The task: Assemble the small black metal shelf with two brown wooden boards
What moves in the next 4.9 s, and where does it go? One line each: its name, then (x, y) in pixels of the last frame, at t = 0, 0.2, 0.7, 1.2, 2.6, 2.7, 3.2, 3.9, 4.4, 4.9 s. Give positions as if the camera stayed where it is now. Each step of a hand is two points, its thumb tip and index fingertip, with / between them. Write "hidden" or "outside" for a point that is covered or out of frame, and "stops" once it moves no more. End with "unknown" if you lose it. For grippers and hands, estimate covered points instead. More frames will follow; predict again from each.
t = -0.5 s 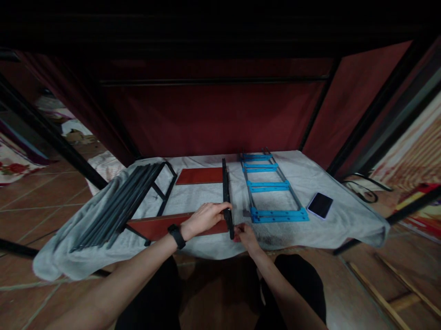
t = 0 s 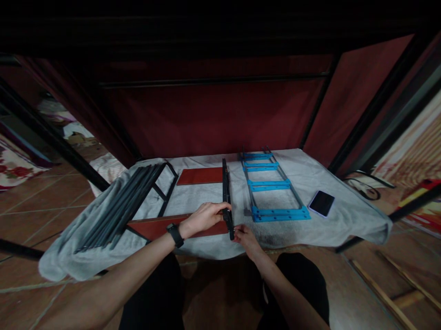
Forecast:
left hand: (223, 218)/(232, 214) (223, 218)/(231, 215) (223, 221)/(232, 215) (222, 221)/(231, 214) (217, 223)/(229, 216) (216, 223)/(228, 216) stops
right hand: (234, 225)/(235, 231) (233, 230)/(232, 234) (232, 231)/(233, 234) (231, 230)/(231, 234) (230, 232)/(229, 235) stops

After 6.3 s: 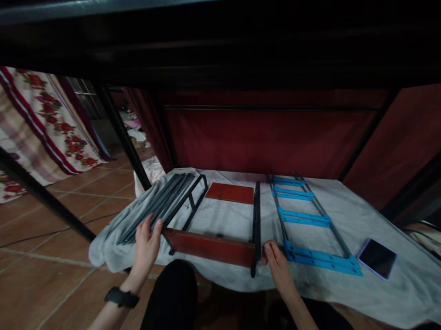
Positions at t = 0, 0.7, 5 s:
left hand: (161, 221)/(156, 213) (166, 222)/(171, 223) (239, 188)/(243, 183)

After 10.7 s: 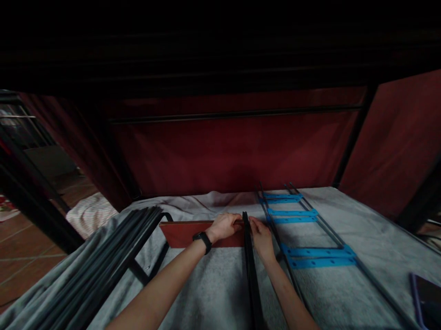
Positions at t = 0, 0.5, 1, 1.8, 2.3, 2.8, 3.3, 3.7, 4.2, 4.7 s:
right hand: (252, 221)/(246, 219) (251, 217)/(247, 226) (250, 218)/(250, 226) (252, 219)/(249, 226) (251, 219)/(250, 226) (252, 220)/(251, 224) (249, 220)/(246, 227) (251, 220)/(249, 227) stops

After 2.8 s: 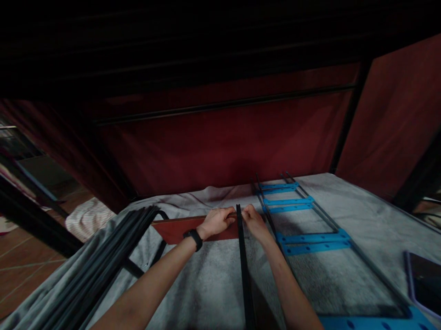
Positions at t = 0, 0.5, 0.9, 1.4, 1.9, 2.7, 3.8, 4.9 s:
left hand: (233, 220)/(236, 216) (233, 220)/(237, 215) (233, 220)/(236, 215) (234, 220)/(236, 216) (233, 220)/(236, 215) (234, 220)/(236, 216) (234, 220)/(239, 206) (236, 221)/(239, 206)
right hand: (245, 211)/(244, 216) (242, 212)/(239, 219) (243, 211)/(242, 219) (243, 212)/(244, 218) (243, 211)/(244, 218) (244, 211)/(244, 216) (252, 237)/(245, 236) (250, 239)/(244, 236)

